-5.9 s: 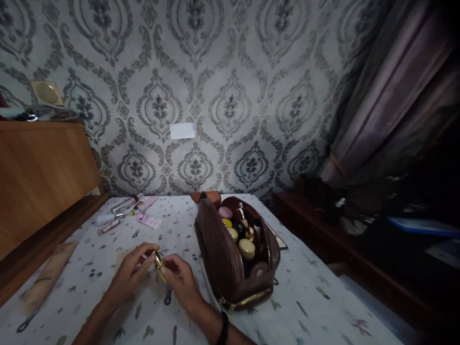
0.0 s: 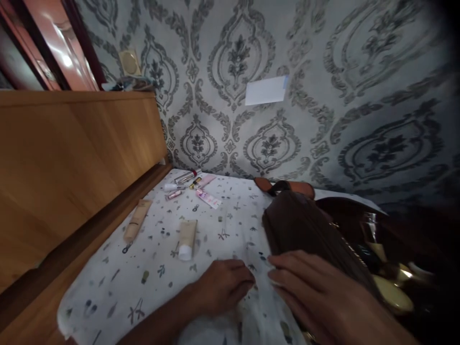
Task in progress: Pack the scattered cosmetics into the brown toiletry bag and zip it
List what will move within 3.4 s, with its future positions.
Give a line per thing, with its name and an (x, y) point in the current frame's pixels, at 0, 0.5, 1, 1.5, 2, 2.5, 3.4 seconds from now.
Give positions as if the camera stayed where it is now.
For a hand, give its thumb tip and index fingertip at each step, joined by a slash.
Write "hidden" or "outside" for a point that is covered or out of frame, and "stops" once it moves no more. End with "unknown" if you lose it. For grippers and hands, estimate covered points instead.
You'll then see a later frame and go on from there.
clear pink lip gloss tube: (173, 195) (173, 195) (173, 195) (176, 194) (225, 238) (220, 238) (225, 240)
left hand: (252, 284)/(255, 291) (203, 226)/(208, 229) (173, 207)/(175, 199) (176, 197)/(177, 197) (223, 240)/(222, 235) (221, 244)/(216, 231) (217, 239)/(216, 227)
right hand: (281, 290)/(260, 284) (213, 249)/(208, 249) (216, 253)/(210, 254) (217, 253)/(212, 253) (246, 238)/(234, 234) (236, 241)/(230, 233) (226, 246)/(228, 239)

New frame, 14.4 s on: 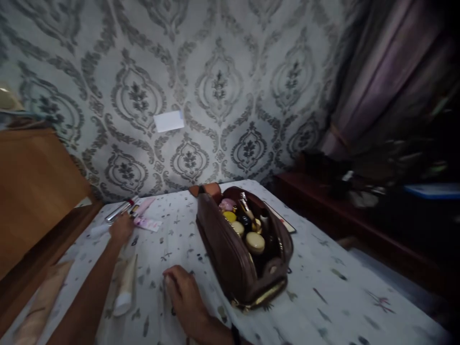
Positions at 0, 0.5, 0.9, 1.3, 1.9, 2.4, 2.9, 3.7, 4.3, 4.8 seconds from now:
small gold bottle with black collar: hidden hidden (160, 261) (188, 275) (173, 275) (171, 277) stops
left hand: (131, 219)/(130, 218) (119, 223)/(118, 224) (147, 255)/(146, 251) (175, 265)/(173, 259) (162, 265)/(166, 255) (160, 264)/(160, 272) (163, 267)/(165, 259) (160, 265)/(161, 260) (161, 267)/(163, 261) (160, 266)/(163, 256)
right hand: (168, 278)/(162, 281) (170, 278)/(164, 280) (181, 251)/(170, 261) (192, 260)/(187, 275) (186, 273)/(183, 268) (183, 276)/(181, 268) stops

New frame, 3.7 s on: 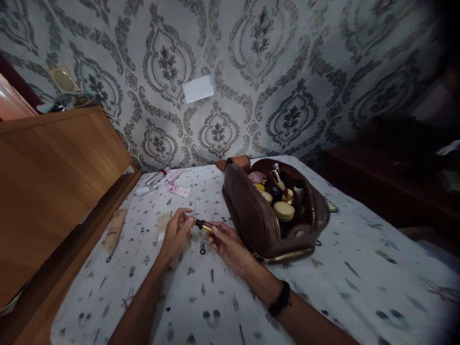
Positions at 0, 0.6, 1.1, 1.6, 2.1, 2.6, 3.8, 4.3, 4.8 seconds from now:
small gold bottle with black collar: (203, 225) (203, 226) (202, 226) (202, 225) (202, 226) (203, 226) (204, 246) (209, 235) (222, 202)
left hand: (192, 217)/(192, 215) (193, 219)/(194, 216) (192, 218)/(194, 212) (193, 219)/(193, 214) (192, 217)/(192, 220) (194, 219)/(193, 219) (197, 225)/(202, 224) unknown
right hand: (213, 228)/(210, 224) (212, 229)/(211, 224) (213, 228)/(211, 225) (212, 228)/(210, 225) (211, 229)/(209, 225) (209, 230)/(209, 221) (202, 252)/(200, 243) (209, 248)/(198, 220) (222, 199)/(221, 189)

